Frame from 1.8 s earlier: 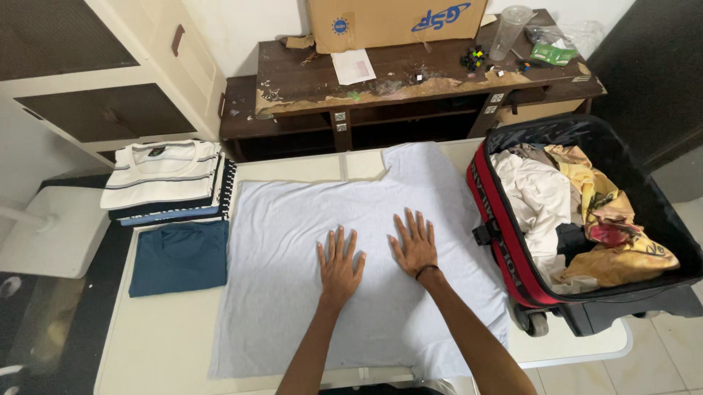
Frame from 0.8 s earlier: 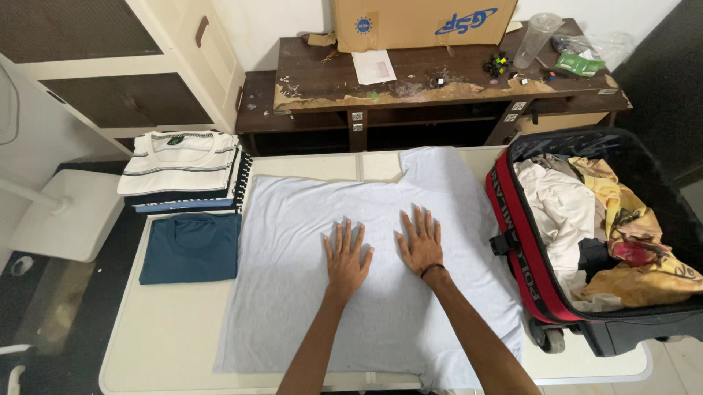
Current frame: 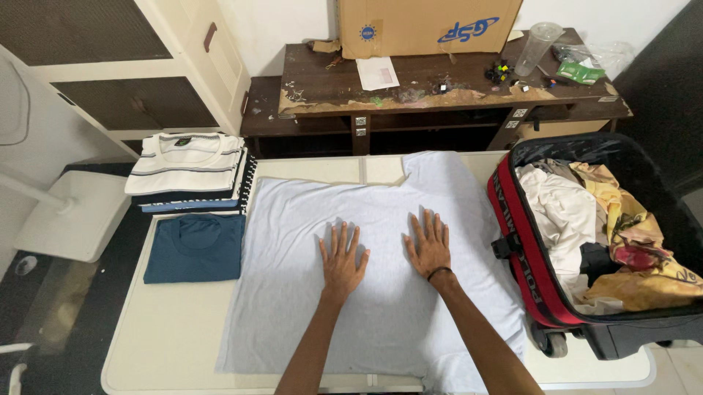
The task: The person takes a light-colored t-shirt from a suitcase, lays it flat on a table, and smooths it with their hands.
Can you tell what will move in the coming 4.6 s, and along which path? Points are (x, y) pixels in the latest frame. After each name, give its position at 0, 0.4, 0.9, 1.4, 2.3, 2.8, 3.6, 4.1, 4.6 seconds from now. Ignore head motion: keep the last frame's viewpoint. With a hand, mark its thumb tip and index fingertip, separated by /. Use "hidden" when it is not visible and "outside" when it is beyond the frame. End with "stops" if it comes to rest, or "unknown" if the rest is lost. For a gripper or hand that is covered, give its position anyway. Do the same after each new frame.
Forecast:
left hand: (366, 251)/(354, 227) (344, 250)/(330, 228) (359, 260)/(348, 237) (310, 234)/(300, 214) (299, 183)/(301, 178) (294, 193)/(285, 175) (402, 214)/(405, 194) (452, 186)/(462, 169) (456, 183)/(464, 164)
right hand: (406, 238)/(415, 216) (431, 234)/(442, 214) (404, 242)/(412, 219) (403, 222)/(408, 198) (392, 185)/(390, 179) (402, 198)/(416, 176) (453, 198)/(466, 180) (450, 200)/(466, 184) (460, 205)/(479, 189)

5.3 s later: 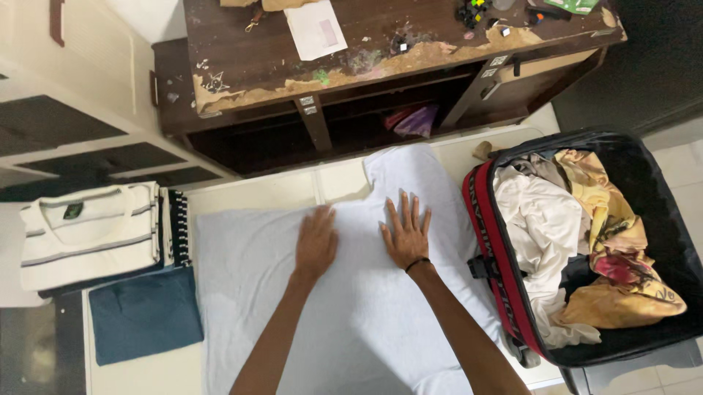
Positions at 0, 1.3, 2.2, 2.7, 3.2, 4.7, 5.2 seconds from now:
left hand: (335, 232)/(332, 211) (315, 244)/(308, 219) (238, 235)/(220, 217) (302, 251)/(288, 228) (271, 250)/(253, 231) outside/(342, 368) outside/(291, 375)
right hand: (384, 226)/(391, 199) (351, 236)/(354, 208) (359, 236)/(363, 209) (377, 236)/(385, 208) (431, 235)/(447, 208) (381, 376)/(384, 343) (425, 365)/(434, 332)

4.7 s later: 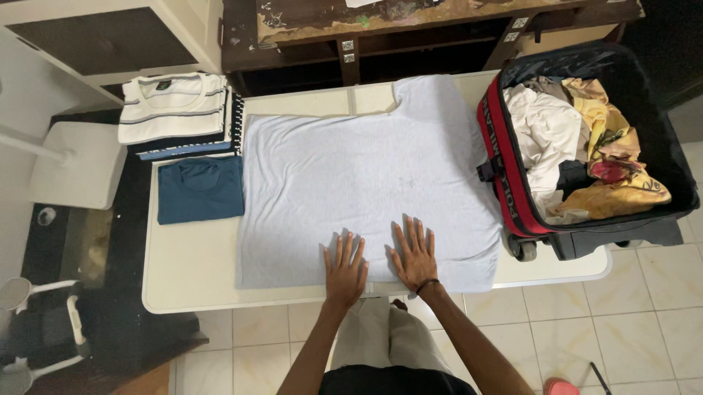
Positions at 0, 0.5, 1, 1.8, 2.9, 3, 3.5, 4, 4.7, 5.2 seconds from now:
light blue t-shirt: (368, 197) (368, 197) (368, 197) (368, 197) (368, 197) (368, 197) (378, 189) (374, 179) (375, 184) (371, 189)
left hand: (366, 264)/(361, 241) (328, 261)/(317, 240) (290, 264)/(273, 246) (314, 176)/(304, 156) (400, 145)/(405, 126) (407, 143)/(412, 126) (408, 140)/(412, 122) (408, 139)/(412, 122) (390, 131)/(395, 117) (403, 153)/(406, 132)
right hand: (393, 250)/(399, 223) (431, 247)/(442, 222) (426, 243)/(437, 219) (383, 183)/(386, 160) (443, 88)/(453, 76) (441, 87)/(451, 77) (439, 90)/(438, 81) (443, 86)/(438, 78) (432, 160)/(434, 151) (443, 142)/(457, 128)

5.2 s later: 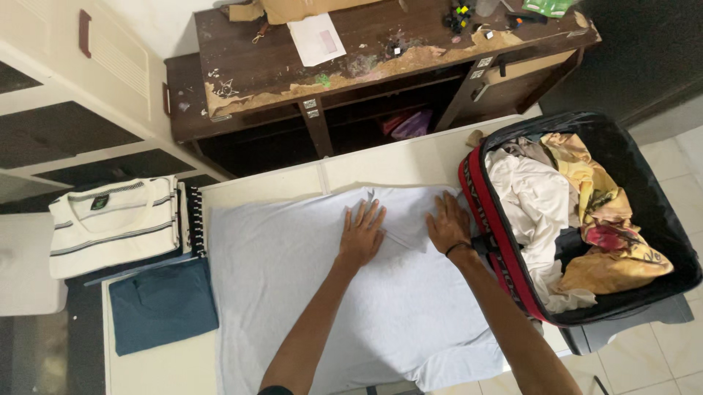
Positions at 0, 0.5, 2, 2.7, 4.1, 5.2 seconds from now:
left hand: (383, 233)/(383, 209) (276, 223)/(262, 201) (316, 301)/(305, 275) (255, 356)/(231, 339) outside/(430, 391) (428, 387)/(426, 375)
right hand: (425, 214)/(437, 196) (408, 212)/(421, 185) (370, 283)/(378, 250) (450, 314)/(466, 288) (479, 384)/(486, 377) (481, 340)/(474, 333)

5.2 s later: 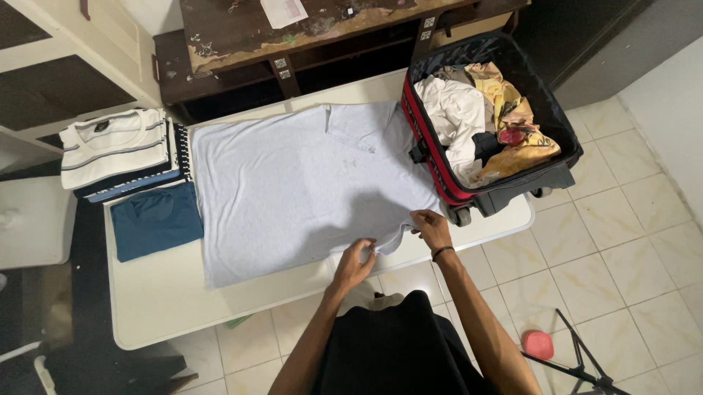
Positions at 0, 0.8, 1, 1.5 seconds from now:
left hand: (375, 252)/(373, 246) (361, 219)/(346, 206) (355, 219)/(350, 207) (355, 208)/(350, 210)
right hand: (414, 214)/(412, 215) (418, 202)/(422, 194) (412, 198)/(415, 186) (383, 171)/(389, 169)

